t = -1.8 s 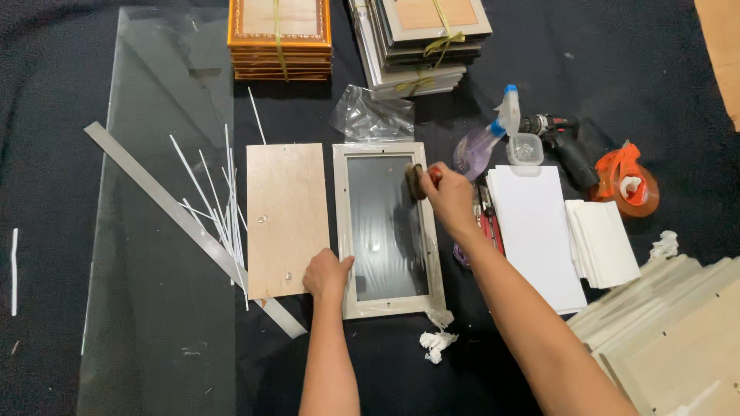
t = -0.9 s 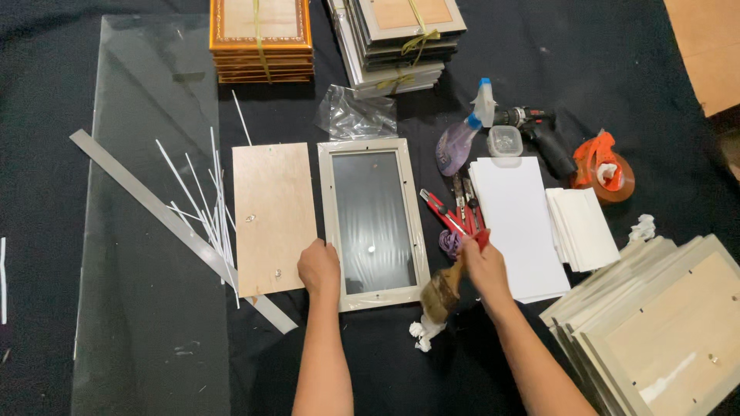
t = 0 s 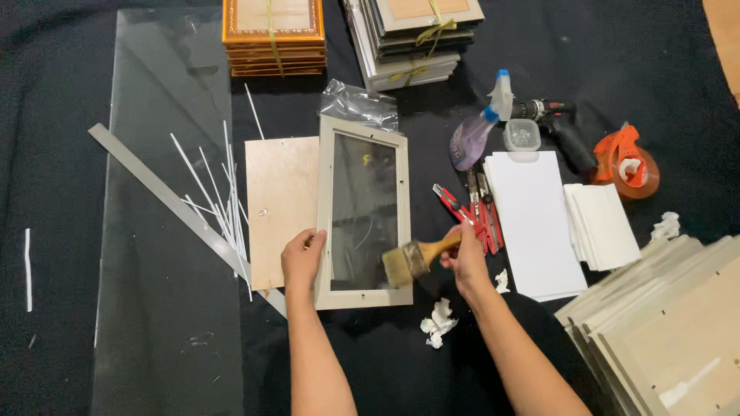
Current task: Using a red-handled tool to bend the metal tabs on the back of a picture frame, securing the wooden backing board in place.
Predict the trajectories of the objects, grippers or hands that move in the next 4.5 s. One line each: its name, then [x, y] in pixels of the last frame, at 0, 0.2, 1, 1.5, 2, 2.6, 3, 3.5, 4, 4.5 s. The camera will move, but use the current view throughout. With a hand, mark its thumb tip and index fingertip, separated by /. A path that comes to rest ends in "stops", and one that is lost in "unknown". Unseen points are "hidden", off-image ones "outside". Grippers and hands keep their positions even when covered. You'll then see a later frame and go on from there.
red-handled paintbrush: [423, 254] [384, 256] [395, 250] [399, 205] [431, 240] [418, 252] [413, 202] [406, 160] [438, 190] [459, 206]
right hand: [465, 221]/[446, 238] [413, 236]/[411, 244] [425, 236]/[421, 238] [422, 186]/[424, 187] [370, 234]/[353, 207] [350, 260]/[340, 241] [347, 199]/[340, 180] [347, 145]/[338, 129] [390, 161]/[377, 140] [401, 176]/[399, 151]

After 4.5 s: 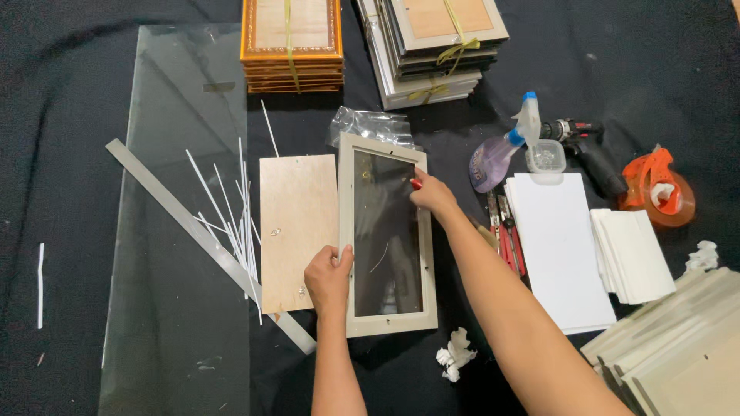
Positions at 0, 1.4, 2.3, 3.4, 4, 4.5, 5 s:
red-handled paintbrush: [476, 230] [434, 331] [429, 294] [402, 276] [423, 284] [473, 262] [432, 281]
right hand: [417, 197]/[415, 170] [415, 337]/[420, 319] [386, 335]/[361, 317] [433, 259]/[425, 265] [436, 272]/[439, 272] [470, 264]/[473, 270] [441, 271]/[444, 272]

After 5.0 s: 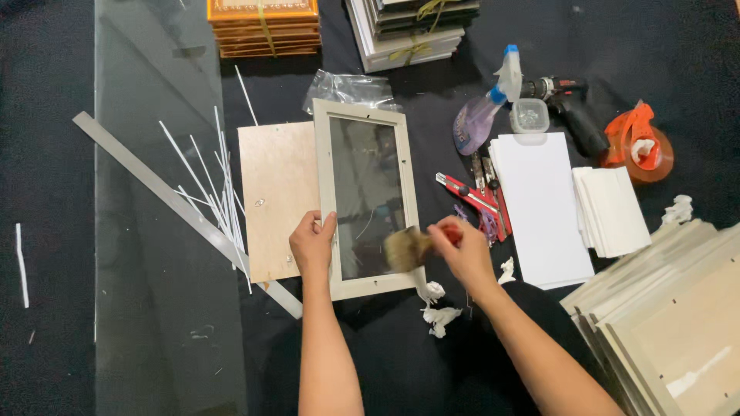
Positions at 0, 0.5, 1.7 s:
red-handled paintbrush: [419, 244] [368, 140] [440, 215]
right hand: [428, 234]/[431, 235] [387, 121]/[388, 127] [448, 196]/[451, 198]

